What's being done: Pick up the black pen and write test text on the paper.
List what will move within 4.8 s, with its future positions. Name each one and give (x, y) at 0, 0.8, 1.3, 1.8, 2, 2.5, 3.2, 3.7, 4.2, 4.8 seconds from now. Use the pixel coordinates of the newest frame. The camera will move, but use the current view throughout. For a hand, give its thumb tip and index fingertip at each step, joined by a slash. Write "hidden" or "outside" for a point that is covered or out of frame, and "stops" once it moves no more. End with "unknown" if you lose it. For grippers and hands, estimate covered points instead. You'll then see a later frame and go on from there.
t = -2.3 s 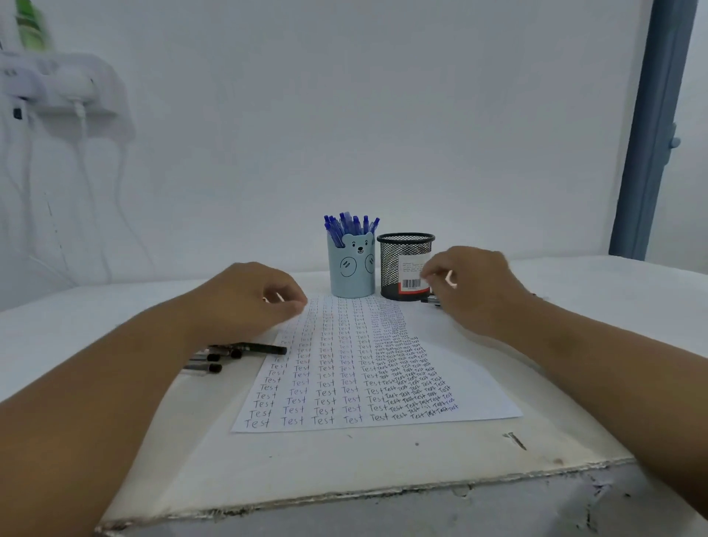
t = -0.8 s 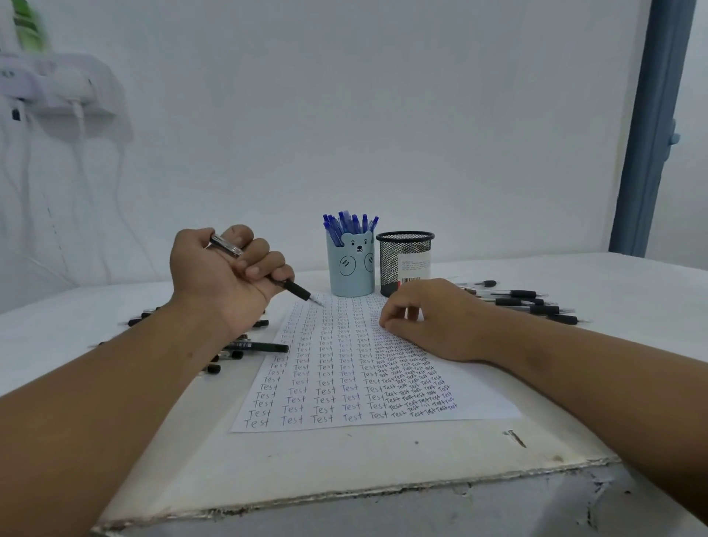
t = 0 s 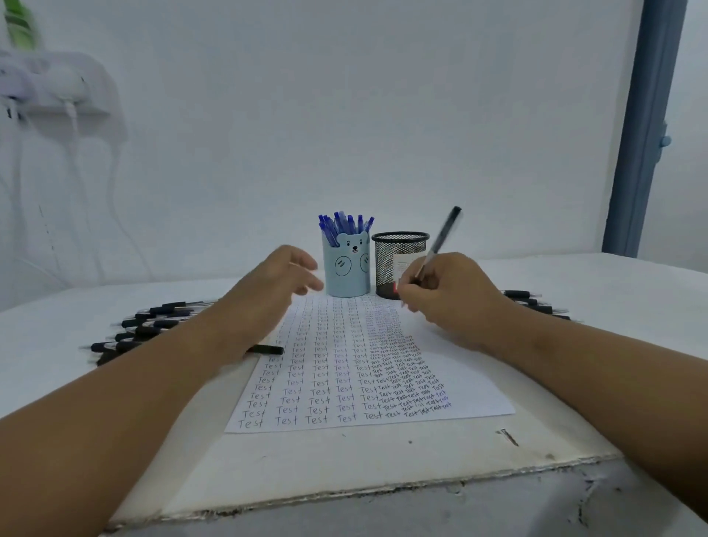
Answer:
black retractable pen: (431, 255) (429, 271) (429, 272) (429, 271) (429, 271) (428, 271) (430, 270) (427, 270) (450, 250) (417, 272)
left hand: (307, 271)/(316, 272) (327, 331)/(328, 331) stops
right hand: (405, 289)/(407, 301) (402, 317)/(411, 325) (401, 317)/(412, 323) (401, 316)/(414, 321) (402, 315)/(419, 318) (402, 316)/(421, 317) (402, 314)/(419, 318) (400, 319)/(420, 317) (414, 236)/(415, 257) (404, 267)/(402, 275)

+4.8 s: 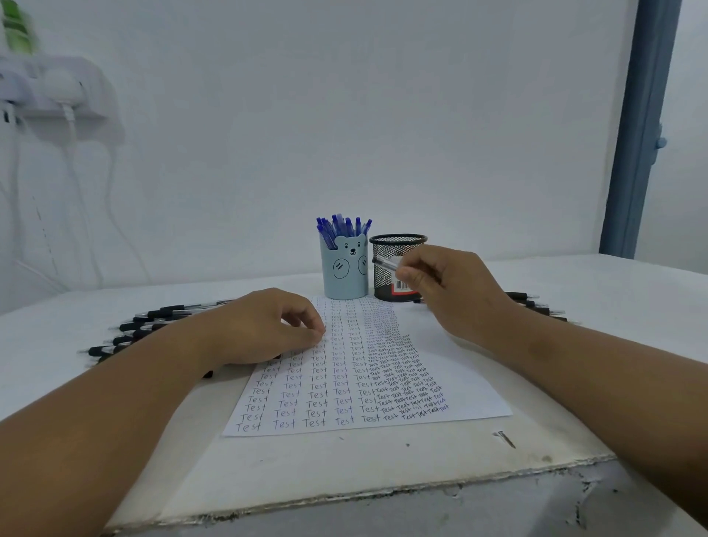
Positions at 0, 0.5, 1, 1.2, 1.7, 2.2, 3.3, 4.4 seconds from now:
black retractable pen: (415, 275) (465, 268) (477, 291) hidden hidden hidden hidden hidden
black retractable pen: hidden hidden hidden hidden hidden hidden (256, 275) (345, 283)
left hand: (324, 335)/(326, 338) (324, 334)/(325, 336) (325, 334)/(327, 336) (324, 334)/(326, 337) (266, 290)/(278, 272) (254, 313)/(254, 322) (216, 256)/(202, 249) (272, 250)/(290, 240)
right hand: (401, 270)/(399, 277) (448, 265)/(431, 261) (483, 287)/(448, 279) (479, 288)/(447, 277) (386, 307)/(374, 312) (382, 317)/(373, 320) (379, 320)/(372, 323) (365, 300)/(376, 308)

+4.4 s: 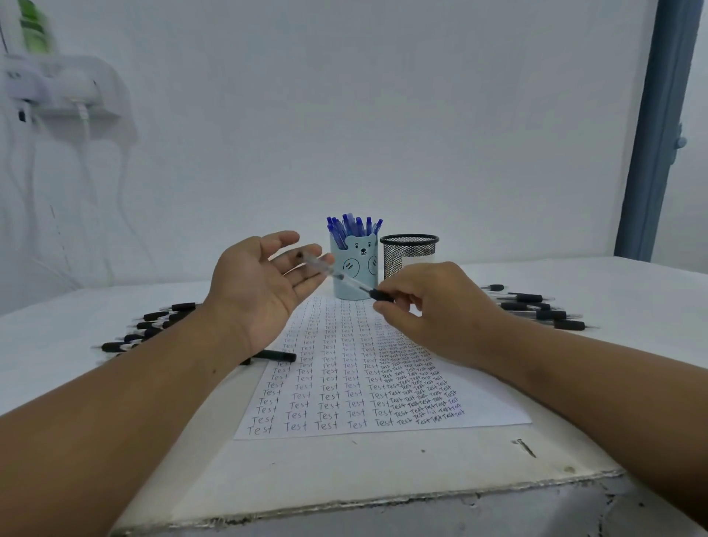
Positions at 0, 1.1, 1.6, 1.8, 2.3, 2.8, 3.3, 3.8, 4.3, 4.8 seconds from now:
black retractable pen: (356, 283) (449, 277) (444, 280) (444, 279) (445, 279) stops
left hand: (283, 249)/(301, 239) (345, 340)/(346, 338) stops
right hand: (376, 301)/(388, 309) (402, 309)/(427, 314) (406, 317)/(428, 317) (407, 317)/(428, 322) (406, 317)/(427, 319) (409, 315)/(432, 320) (408, 318)/(433, 317) (411, 315)/(435, 315) (411, 314)/(436, 314) (407, 307)/(436, 312)

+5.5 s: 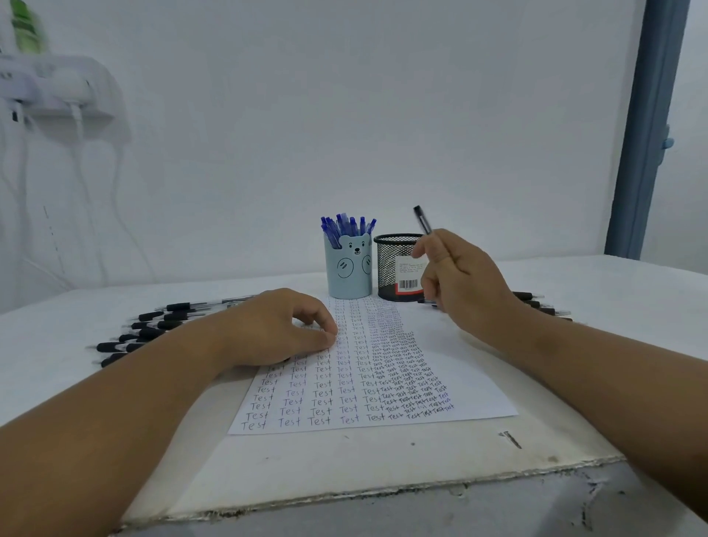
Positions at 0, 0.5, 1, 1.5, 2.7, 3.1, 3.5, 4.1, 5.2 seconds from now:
black retractable pen: (438, 246) (472, 258) (486, 291) hidden hidden hidden hidden hidden hidden
black retractable pen: hidden hidden hidden hidden (195, 307) (232, 296) (275, 283) (350, 274) (428, 271)
left hand: (338, 337)/(339, 337) (338, 336)/(340, 339) (336, 335)/(338, 338) (318, 308)/(327, 312) (262, 295)/(268, 308) (260, 220)/(275, 226) (247, 231)/(250, 235) (313, 247)/(310, 246) (333, 334)/(294, 324)
right hand: (428, 237)/(417, 259) (458, 256)/(445, 253) (482, 282)/(457, 284) (375, 318)/(367, 317) (368, 332)/(361, 326) (368, 332)/(361, 325) (368, 333)/(362, 315) (374, 291)/(377, 296) (398, 308)/(417, 311)

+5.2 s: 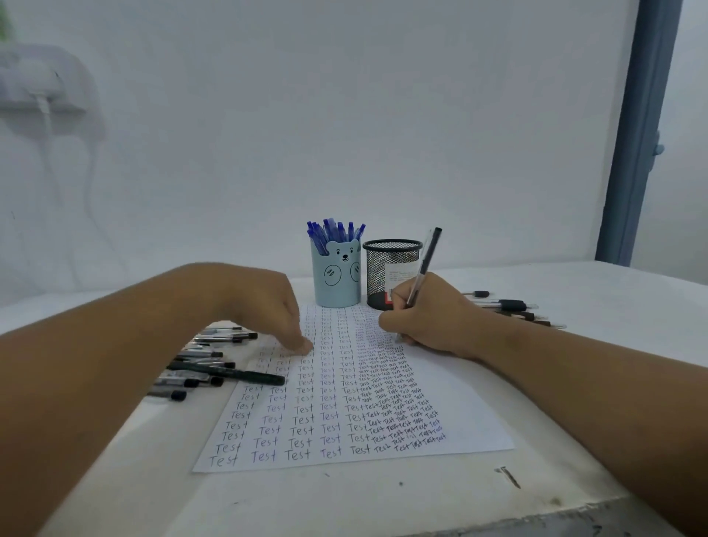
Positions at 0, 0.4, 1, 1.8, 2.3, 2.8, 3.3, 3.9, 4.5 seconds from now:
black retractable pen: (419, 281) (418, 281) (417, 283) (417, 281) (418, 281) (417, 279) (417, 257) (422, 266) (475, 299)
left hand: (317, 348)/(276, 338) (323, 338)/(293, 338) (312, 332)/(295, 336) (311, 331)/(294, 337) (311, 330)/(296, 337) (310, 330)/(296, 337) (311, 330)/(296, 336) (310, 329)/(296, 336) (307, 325)/(295, 333)
right hand: (388, 320)/(407, 325) (386, 323)/(406, 328) (386, 321)/(411, 324) (386, 322)/(412, 323) (389, 321)/(414, 322) (388, 320)/(415, 324) (401, 246)/(411, 253) (410, 261)/(406, 261) (470, 293)/(457, 295)

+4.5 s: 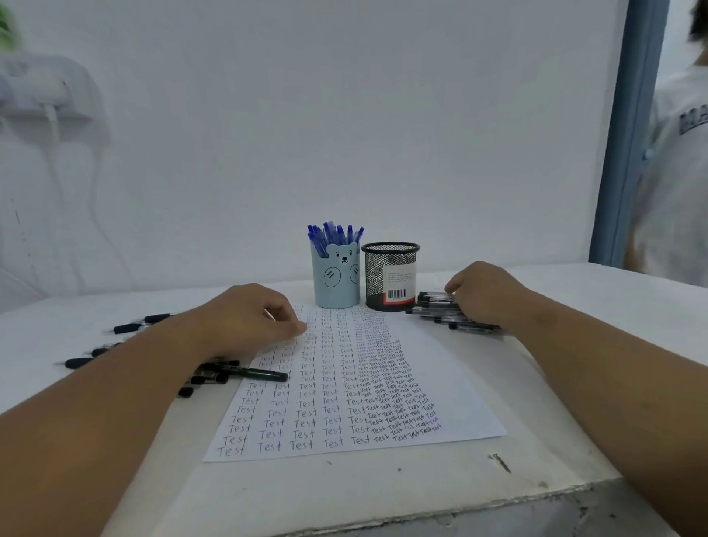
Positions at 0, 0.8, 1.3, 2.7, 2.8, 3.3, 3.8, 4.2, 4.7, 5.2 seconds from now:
black retractable pen: hidden hidden (199, 313) (283, 287) (288, 288) (333, 283) (422, 276) (416, 283) stops
left hand: (308, 324)/(296, 332) (234, 317)/(240, 326) (245, 310)/(244, 317) (246, 252)/(250, 260) (248, 250)/(257, 258) (288, 248)/(312, 248) (321, 325)/(322, 324) (317, 334)/(315, 330) stops
right hand: (465, 293)/(453, 296) (365, 308)/(355, 308) (359, 334)/(353, 336) (365, 328)/(353, 326) (361, 312)/(354, 317) (354, 303)/(357, 309) (370, 299)/(392, 317) (387, 320)/(404, 323) stops

